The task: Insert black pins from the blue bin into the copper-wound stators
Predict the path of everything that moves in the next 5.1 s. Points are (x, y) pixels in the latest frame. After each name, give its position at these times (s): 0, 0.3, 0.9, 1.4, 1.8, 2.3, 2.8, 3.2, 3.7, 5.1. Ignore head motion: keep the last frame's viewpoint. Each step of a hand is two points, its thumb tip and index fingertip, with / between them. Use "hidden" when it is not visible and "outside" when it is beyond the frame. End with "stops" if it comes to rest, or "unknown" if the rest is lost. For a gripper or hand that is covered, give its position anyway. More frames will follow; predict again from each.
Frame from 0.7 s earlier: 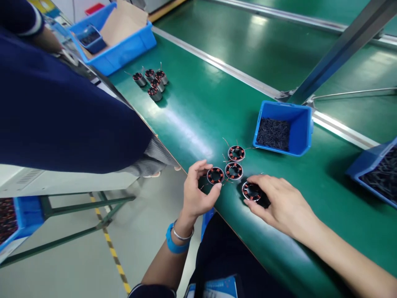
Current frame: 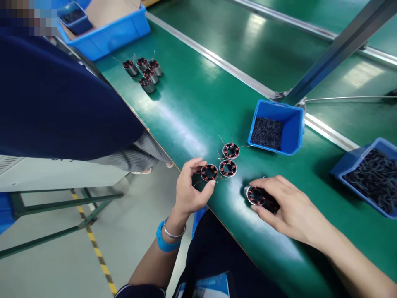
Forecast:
copper-wound stator: (228, 168) (227, 168) (251, 185) (257, 185) (257, 195) (252, 192) (252, 192) (252, 192) (251, 192) (246, 192)
copper-wound stator: (256, 195) (262, 198) (274, 204) (285, 209) stops
left hand: (212, 180)/(202, 159) (212, 181)/(202, 159) (211, 183)/(202, 166) (252, 193)/(264, 187) (263, 197)/(270, 185) (260, 192)/(263, 183) (260, 192)/(263, 183) (261, 192)/(263, 183) (260, 192)/(263, 183) (255, 202)/(242, 168)
right hand: (256, 205)/(251, 188) (236, 182)/(231, 169) (256, 191)/(249, 190) (272, 137)/(266, 134) (273, 137)/(269, 138) (275, 179)/(274, 179) (274, 179)/(274, 178) (274, 178)/(275, 178) (271, 184)/(268, 176) (255, 186)/(253, 189)

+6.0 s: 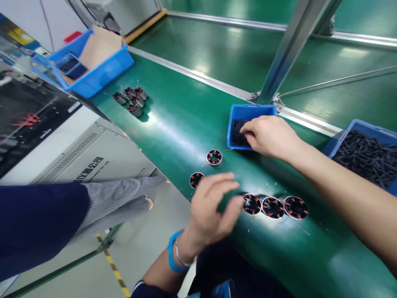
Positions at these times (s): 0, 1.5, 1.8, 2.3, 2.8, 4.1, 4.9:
copper-wound stator: (197, 179) (197, 179) (197, 179) (197, 179) hidden hidden (211, 181)
copper-wound stator: (215, 157) (228, 174) (228, 174) (228, 174) (226, 176) (225, 176) (250, 185)
left hand: (238, 193)/(236, 178) (235, 166)/(235, 173) (234, 166)/(235, 172) (233, 166)/(235, 171) (231, 176)/(233, 167) (232, 183)/(231, 164) (222, 182)/(223, 175)
right hand: (246, 137)/(242, 135) (240, 165)/(244, 167) (240, 164)/(243, 167) (238, 166)/(242, 168) (242, 168)/(239, 171) (253, 151)/(237, 142) (242, 134)/(243, 134)

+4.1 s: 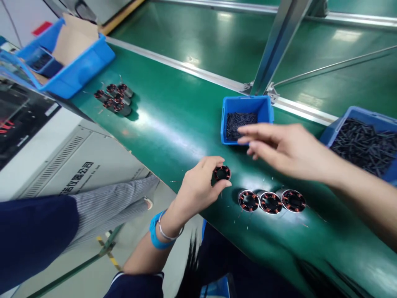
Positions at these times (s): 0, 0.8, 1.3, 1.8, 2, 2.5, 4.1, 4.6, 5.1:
copper-wound stator: hidden (207, 181) (207, 179) (207, 179) (207, 179) (207, 180) (206, 180) (203, 177) (201, 174)
copper-wound stator: (221, 174) (244, 182) stops
left hand: (229, 181)/(226, 162) (218, 181)/(219, 174) (218, 174)/(223, 173) stops
right hand: (248, 146)/(231, 139) (237, 129)/(237, 129) (225, 166)/(220, 171) (226, 167)/(220, 173) (225, 167)/(220, 173) (226, 166)/(221, 172) (226, 166)/(221, 173) (229, 163)/(224, 176) (223, 171)/(223, 179)

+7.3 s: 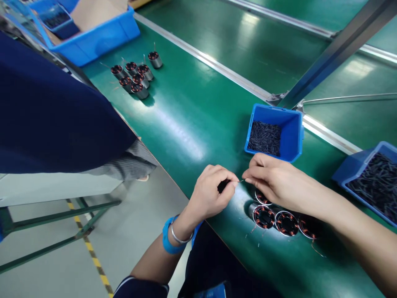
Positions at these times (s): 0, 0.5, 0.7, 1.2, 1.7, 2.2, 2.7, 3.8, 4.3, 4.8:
right hand: (248, 177)/(245, 182) (246, 175)/(248, 176) (246, 174)/(248, 177) (236, 175)/(236, 180) (248, 175)/(241, 178) (248, 178)/(238, 171) (248, 177)/(238, 170) (249, 177)/(238, 171) (249, 177)/(238, 172) (249, 177)/(239, 177)

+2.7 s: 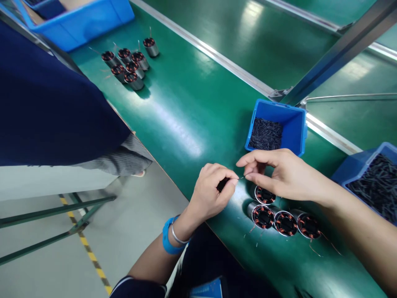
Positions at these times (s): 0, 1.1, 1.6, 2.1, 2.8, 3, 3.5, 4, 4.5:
left hand: (234, 179)/(237, 181) (234, 180)/(237, 181) (234, 179)/(237, 181) (235, 179)/(237, 181) (234, 179)/(237, 183) (233, 179)/(236, 183) (233, 180)/(234, 183) (233, 180)/(234, 183) (234, 194)/(220, 172)
right hand: (248, 176)/(238, 168) (249, 176)/(238, 170) (249, 176)/(238, 171) (249, 177)/(239, 176) (245, 178)/(240, 182) (244, 179)/(239, 184) (242, 179)/(240, 184) (241, 179)/(237, 181) (241, 179)/(237, 178)

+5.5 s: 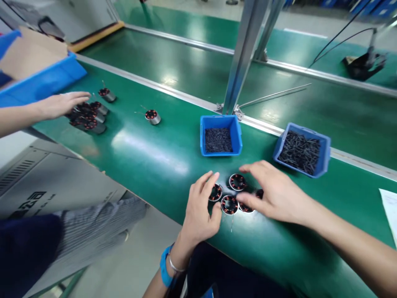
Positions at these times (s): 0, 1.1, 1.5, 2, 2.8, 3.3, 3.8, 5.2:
copper-wound stator: (215, 193) (231, 192) stops
copper-wound stator: (261, 195) (291, 221) (288, 220) (287, 217) (287, 216) (286, 215) (283, 214) (292, 221)
long black pin: hidden hidden (300, 217) (305, 211) (300, 213) (307, 212) hidden (295, 215)
left hand: (216, 202)/(217, 174) (293, 228)/(288, 213) (289, 226)/(289, 214) (288, 219)/(293, 212) (291, 221)/(291, 205) (291, 222)/(290, 205) (289, 221)/(276, 191) (286, 206)/(287, 208)
right hand: (236, 194)/(235, 172) (301, 141)/(292, 139) (309, 220)/(297, 221) (314, 214)/(298, 207) (308, 216)/(295, 201) (314, 213)/(303, 198) (285, 206)/(284, 211) (300, 198)/(302, 196)

